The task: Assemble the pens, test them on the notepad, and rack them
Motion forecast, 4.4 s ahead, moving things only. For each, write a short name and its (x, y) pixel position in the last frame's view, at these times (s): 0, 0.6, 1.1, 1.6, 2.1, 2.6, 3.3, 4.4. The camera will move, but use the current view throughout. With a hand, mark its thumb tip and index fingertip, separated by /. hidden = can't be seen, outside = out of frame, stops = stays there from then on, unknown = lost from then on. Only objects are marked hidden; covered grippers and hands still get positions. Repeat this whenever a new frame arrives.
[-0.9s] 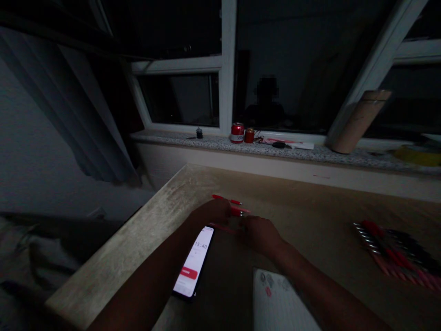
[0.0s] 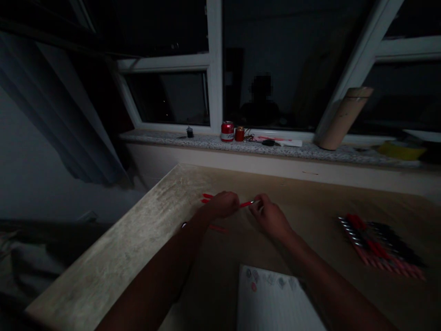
red pen with clear barrel: (245, 204) (281, 200) (301, 207) (301, 213) (304, 220) (302, 219) (302, 222) (299, 221)
left hand: (237, 207)/(237, 209) (283, 198)/(277, 198) (278, 205)/(275, 207) (288, 213)/(284, 214) (281, 206)/(283, 217) (282, 204)/(283, 218) (280, 207)/(282, 221) (272, 202)/(280, 217)
right hand: (252, 206)/(254, 201) (290, 217)/(287, 218) (308, 210)/(306, 208) (333, 206)/(318, 214) (334, 209)/(324, 222) (330, 210)/(325, 223) (328, 212)/(325, 224) (324, 213)/(325, 226)

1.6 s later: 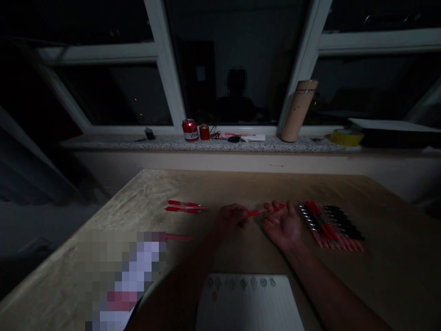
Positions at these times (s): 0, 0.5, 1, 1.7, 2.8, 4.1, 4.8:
red pen with clear barrel: (262, 211) (265, 218) (264, 218) (263, 220) (261, 220) (257, 215) (252, 217)
left hand: (249, 214)/(248, 215) (244, 207)/(249, 217) (245, 205)/(248, 218) (242, 209)/(247, 221) (236, 203)/(245, 218) (242, 215)/(241, 217) (233, 207)/(238, 214)
right hand: (290, 200)/(277, 211) (290, 203)/(283, 217) (288, 204)/(284, 218) (287, 206)/(284, 219) (283, 208)/(284, 222) (277, 203)/(274, 213) (256, 221)/(252, 216)

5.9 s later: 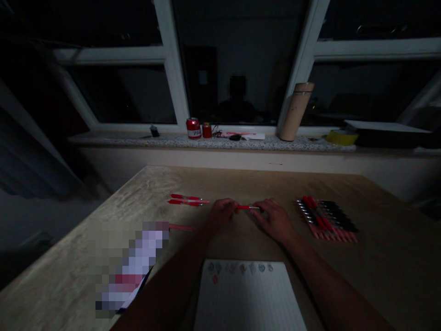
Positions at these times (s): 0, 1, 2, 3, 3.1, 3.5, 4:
left hand: (237, 202)/(238, 212) (243, 209)/(238, 218) (244, 209)/(239, 217) (243, 208)/(239, 215) (242, 207)/(238, 216) (243, 208)/(240, 215) (242, 205)/(237, 219)
right hand: (253, 212)/(253, 208) (248, 217)/(246, 214) stops

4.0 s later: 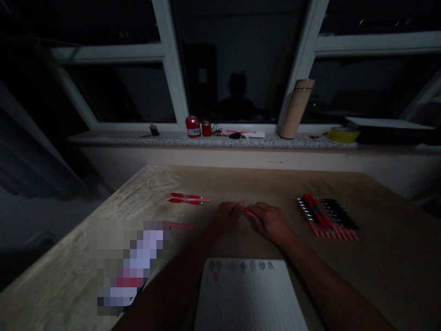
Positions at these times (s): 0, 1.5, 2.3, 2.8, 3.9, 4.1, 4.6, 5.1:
left hand: (242, 203)/(237, 217) (241, 202)/(236, 215) (232, 206)/(229, 208) (233, 208)/(235, 207) (242, 207)/(242, 209) (238, 204)/(238, 206) (230, 204)/(230, 207) (245, 209)/(243, 209)

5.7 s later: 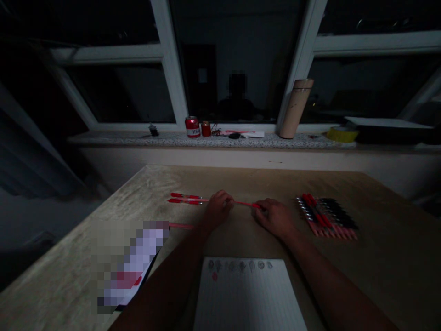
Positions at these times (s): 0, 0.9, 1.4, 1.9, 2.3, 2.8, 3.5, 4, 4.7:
red pen with clear barrel: (259, 207) (256, 205) (249, 209) (247, 205) (245, 205) (247, 206) stops
left hand: (233, 201)/(233, 204) (229, 200)/(231, 201) (243, 210)/(243, 206) (239, 207)/(238, 205) (237, 207)/(237, 205) (245, 209)/(244, 208) (243, 207)/(241, 208) stops
right hand: (257, 209)/(256, 208) (257, 208)/(254, 204) (250, 213)/(246, 208) (256, 207)/(256, 208) (254, 208)/(252, 203) (251, 212)/(249, 206) stops

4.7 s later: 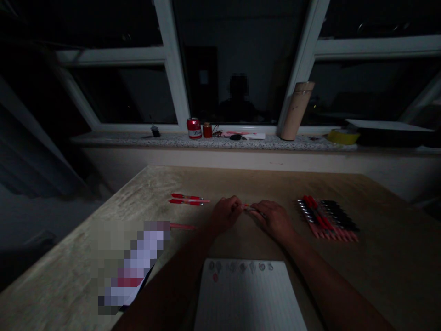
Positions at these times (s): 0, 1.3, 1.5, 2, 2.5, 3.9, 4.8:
left hand: (243, 207)/(241, 211) (239, 202)/(235, 214) (240, 203)/(236, 215) (234, 200)/(235, 210) (233, 199)/(234, 209) (243, 218)/(244, 212) (245, 218)/(246, 212)
right hand: (251, 213)/(249, 210) (251, 212)/(253, 210) (252, 214)/(251, 209) (263, 209)/(260, 205) (265, 209)/(263, 207) (253, 217)/(248, 214) (256, 216)/(248, 214)

